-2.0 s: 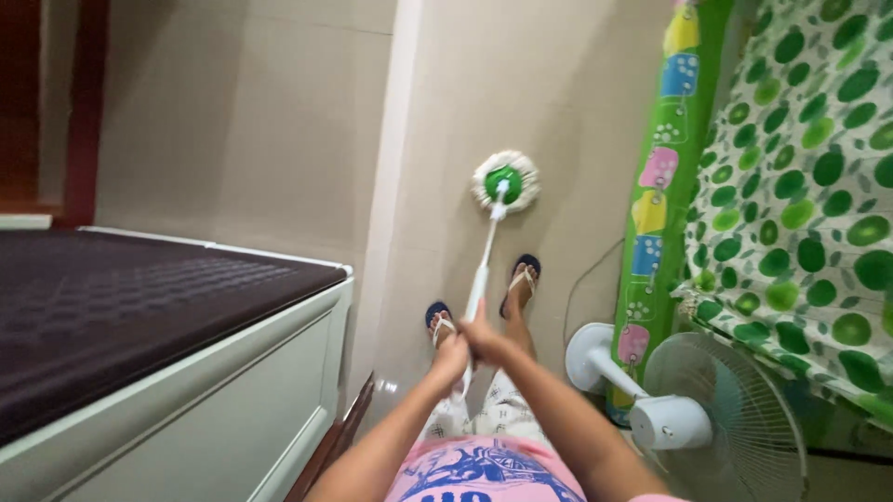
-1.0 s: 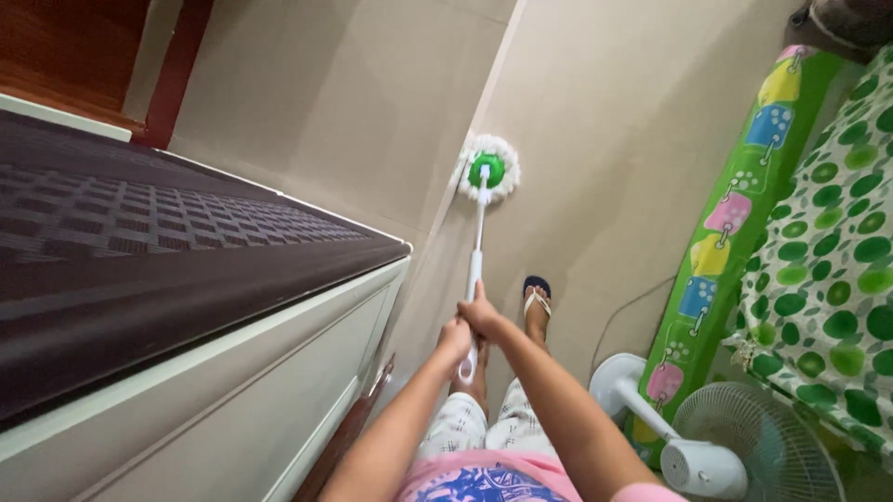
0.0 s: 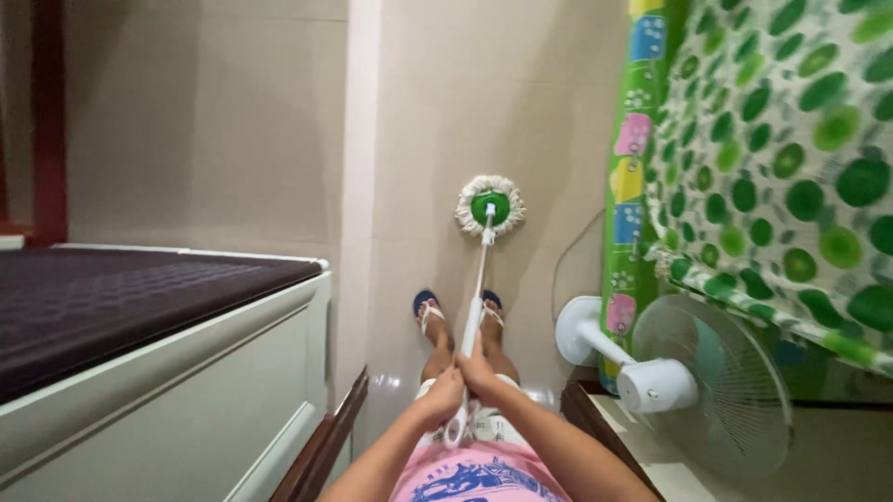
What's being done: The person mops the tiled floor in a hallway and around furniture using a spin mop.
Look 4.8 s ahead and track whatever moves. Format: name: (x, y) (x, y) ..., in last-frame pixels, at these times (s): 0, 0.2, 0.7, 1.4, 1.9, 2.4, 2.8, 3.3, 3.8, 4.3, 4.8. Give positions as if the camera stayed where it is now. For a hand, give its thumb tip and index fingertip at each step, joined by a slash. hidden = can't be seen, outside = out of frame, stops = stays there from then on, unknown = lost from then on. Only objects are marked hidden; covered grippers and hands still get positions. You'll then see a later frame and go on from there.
green and white spin mop: (481, 272) (521, 237) (577, 258) (573, 280) (592, 247) (483, 276) (465, 273) (399, 323) (480, 348) (486, 363) (538, 360)
left hand: (458, 363)/(465, 367) (501, 322)/(505, 325) (554, 350)/(552, 331) (539, 362)/(535, 354) (551, 327)/(548, 329) (477, 378)/(489, 379) (465, 374)/(484, 385) (393, 415)/(415, 427) (457, 451)/(460, 452) (468, 463)/(479, 472) (521, 463)/(523, 456)
right hand: (459, 357)/(478, 327) (495, 306)/(511, 289) (546, 323)/(565, 305) (538, 347)/(550, 331) (550, 311)/(569, 294) (472, 366)/(485, 330) (458, 357)/(473, 321) (392, 404)/(410, 363) (454, 421)/(475, 392) (463, 439)/(483, 405) (516, 445)/(532, 415)

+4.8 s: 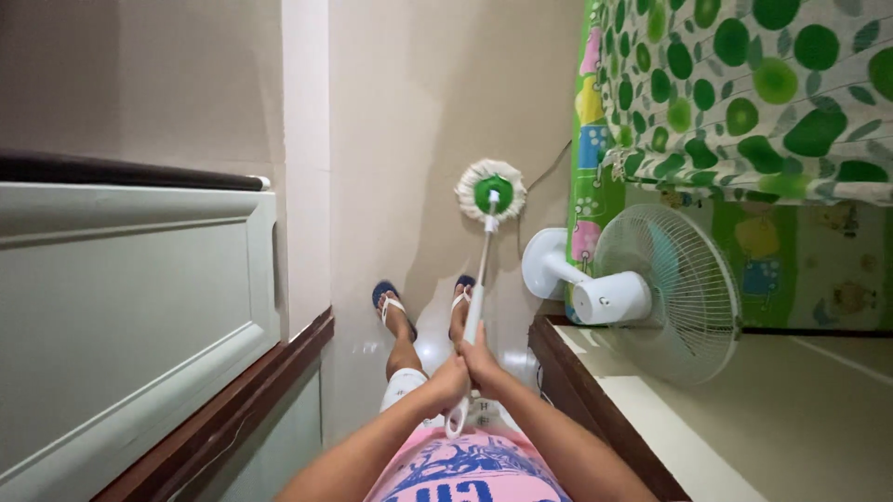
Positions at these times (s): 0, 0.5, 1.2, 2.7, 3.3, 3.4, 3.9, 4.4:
green and white spin mop: (484, 261) (522, 255) (445, 260) (432, 242) (430, 267) (432, 251) (434, 265) (415, 222)
left hand: (461, 357)/(467, 356) (489, 359)/(491, 347) (427, 370)/(433, 373) (427, 323)/(442, 336) (425, 353)/(444, 373) (432, 337)/(446, 358) (433, 354)/(448, 370) (390, 312)/(406, 322)
right hand: (461, 347)/(481, 322) (489, 328)/(504, 308) (419, 348)/(444, 318) (419, 317)/(430, 291) (421, 345)/(436, 315) (422, 324)/(436, 294) (428, 346)/(438, 318) (397, 303)/(420, 272)

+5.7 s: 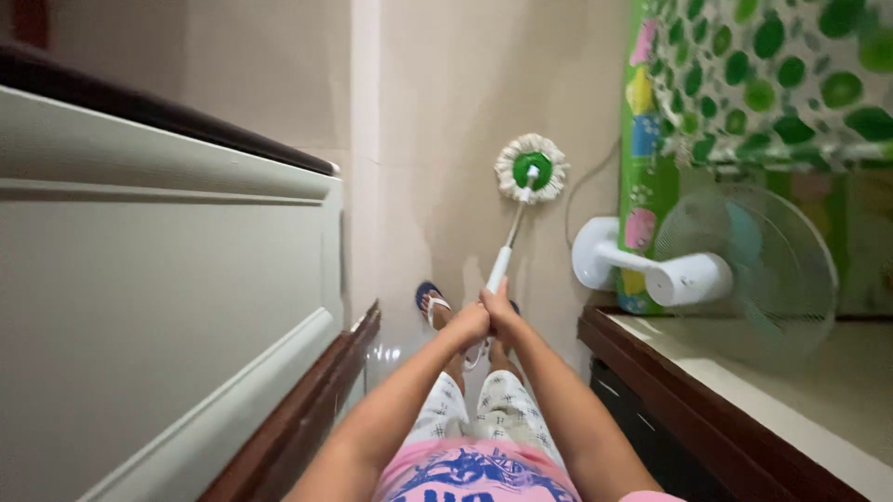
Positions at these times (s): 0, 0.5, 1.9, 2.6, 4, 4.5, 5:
green and white spin mop: (515, 227) (573, 261) (394, 297) (397, 369) (541, 424) (503, 431) (392, 424)
left hand: (490, 329)/(489, 324) (547, 365)/(547, 354) (397, 395)/(407, 392) (403, 478)/(419, 483) outside/(512, 492) outside outside
right hand: (480, 294)/(502, 280) (541, 329)/(556, 312) (399, 378)/(415, 340) (399, 441)/(417, 401) (514, 491)/(525, 469) (466, 492)/(481, 463) (388, 501)/(401, 456)

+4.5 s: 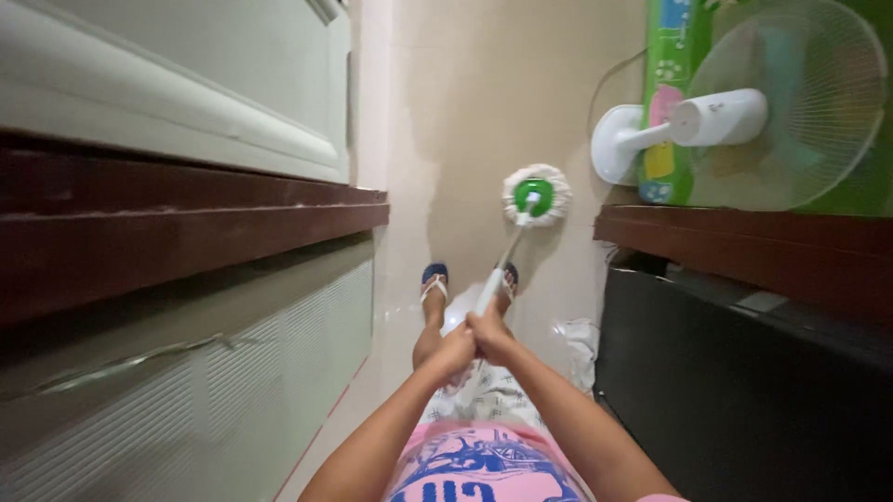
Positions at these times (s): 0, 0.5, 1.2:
green and white spin mop: (509, 250) (392, 239) (531, 271)
left hand: (471, 330)/(476, 323) (385, 326)/(399, 329) (476, 329)/(480, 329)
right hand: (468, 318)/(484, 300) (385, 318)/(401, 287) (475, 310)/(501, 306)

